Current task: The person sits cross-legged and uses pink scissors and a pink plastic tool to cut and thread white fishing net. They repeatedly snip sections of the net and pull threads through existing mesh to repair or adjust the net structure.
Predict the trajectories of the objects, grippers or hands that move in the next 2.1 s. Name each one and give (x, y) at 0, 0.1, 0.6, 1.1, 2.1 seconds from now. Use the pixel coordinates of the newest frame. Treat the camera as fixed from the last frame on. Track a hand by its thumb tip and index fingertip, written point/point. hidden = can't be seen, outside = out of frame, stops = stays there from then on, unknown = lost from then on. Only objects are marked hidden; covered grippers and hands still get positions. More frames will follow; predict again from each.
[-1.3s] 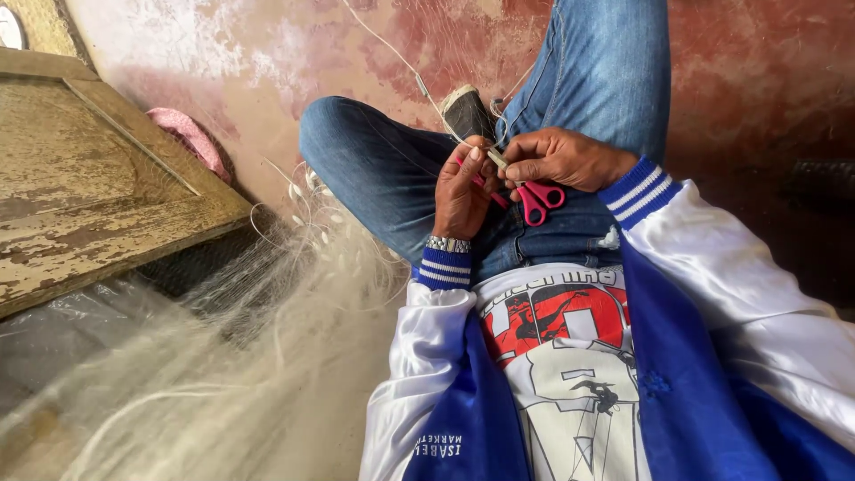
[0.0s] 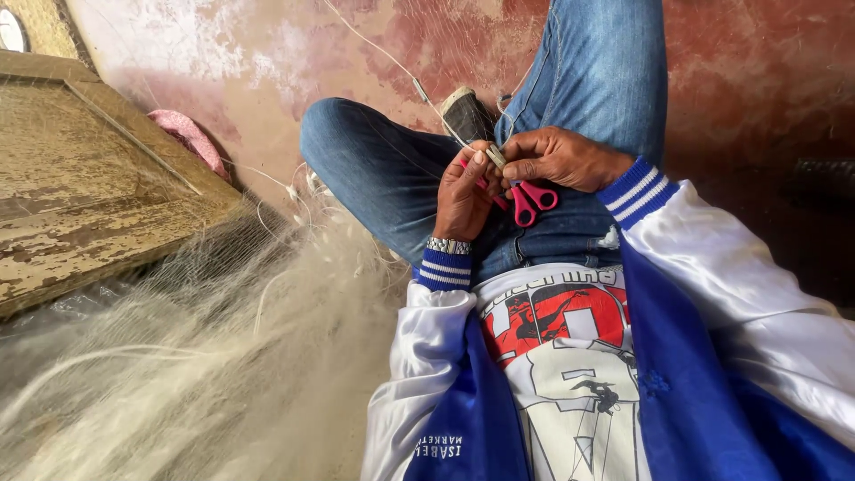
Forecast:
pink-handled scissors: (522, 194) (522, 194) (523, 191) (535, 185) (540, 155)
left hand: (483, 155)/(488, 146) (484, 155)/(489, 146) (487, 155)/(490, 146) (485, 153)/(489, 145) (473, 150)/(469, 142)
right hand: (501, 173)/(493, 172) (500, 173)/(493, 173) (500, 170)/(493, 174) (506, 158)/(500, 169) (534, 114)/(526, 123)

